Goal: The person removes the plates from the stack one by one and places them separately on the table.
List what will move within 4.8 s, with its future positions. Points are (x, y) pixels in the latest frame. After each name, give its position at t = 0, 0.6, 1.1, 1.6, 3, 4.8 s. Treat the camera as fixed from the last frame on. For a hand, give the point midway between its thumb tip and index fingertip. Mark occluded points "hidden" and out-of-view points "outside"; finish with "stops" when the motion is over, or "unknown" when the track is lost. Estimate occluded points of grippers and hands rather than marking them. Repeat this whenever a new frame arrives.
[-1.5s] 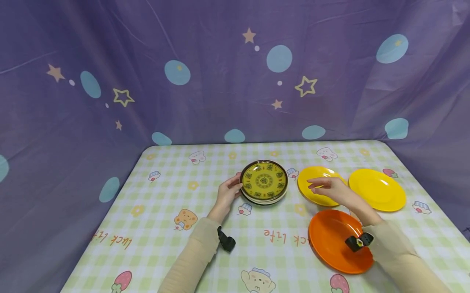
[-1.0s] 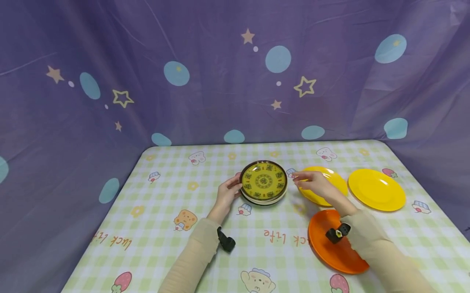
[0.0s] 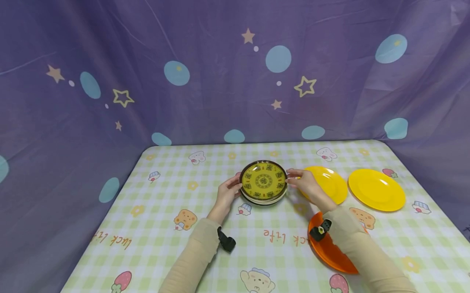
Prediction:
yellow-green patterned plate with brown rim: (263, 180) (263, 180) (264, 180) (268, 181) (291, 184) (352, 203)
right hand: (281, 175) (280, 176) (281, 176) (285, 177) (310, 178) (375, 201)

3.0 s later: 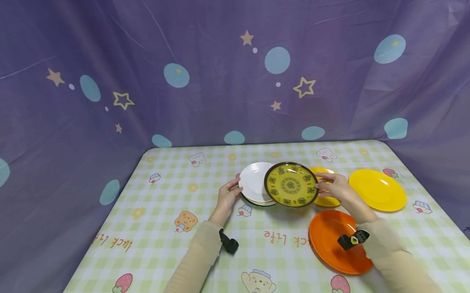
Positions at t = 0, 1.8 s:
yellow-green patterned plate with brown rim: (292, 185) (352, 204)
right hand: (310, 179) (375, 201)

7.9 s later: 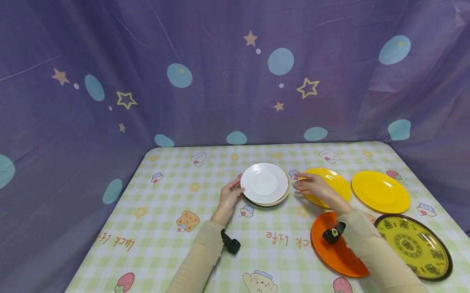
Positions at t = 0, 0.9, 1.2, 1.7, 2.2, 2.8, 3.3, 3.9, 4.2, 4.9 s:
white plate: (264, 182) (263, 183) (262, 185) (259, 186) (249, 183) (230, 183) (221, 185) (216, 187) stops
left hand: (237, 184) (236, 184) (235, 184) (232, 184) (222, 181) (203, 182) (195, 183) (191, 184) stops

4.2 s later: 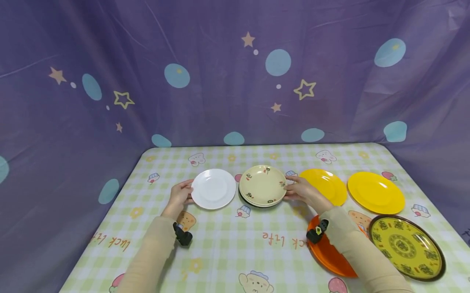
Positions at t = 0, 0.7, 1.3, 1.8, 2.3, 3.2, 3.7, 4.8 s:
left hand: (187, 184) (188, 186) (189, 177) (205, 176) (219, 177) (234, 178) (237, 181) (238, 182)

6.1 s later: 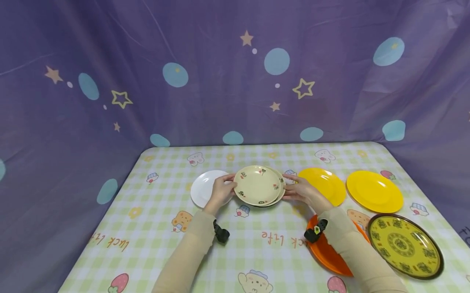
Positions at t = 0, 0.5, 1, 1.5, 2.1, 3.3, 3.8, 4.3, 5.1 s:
cream floral plate: (258, 185) (255, 184) (250, 184) (242, 181) (228, 182) (191, 182) (173, 186) (165, 188) (163, 191)
left hand: (231, 180) (229, 179) (223, 179) (215, 178) (202, 180) (164, 186) (147, 191) (139, 195) (136, 197)

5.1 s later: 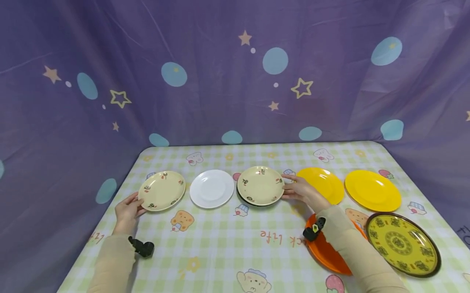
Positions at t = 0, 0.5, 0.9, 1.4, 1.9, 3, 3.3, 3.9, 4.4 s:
left hand: (135, 196) (135, 198) (134, 196) (140, 183) (165, 177) (218, 180) (225, 180) (234, 180) (236, 181)

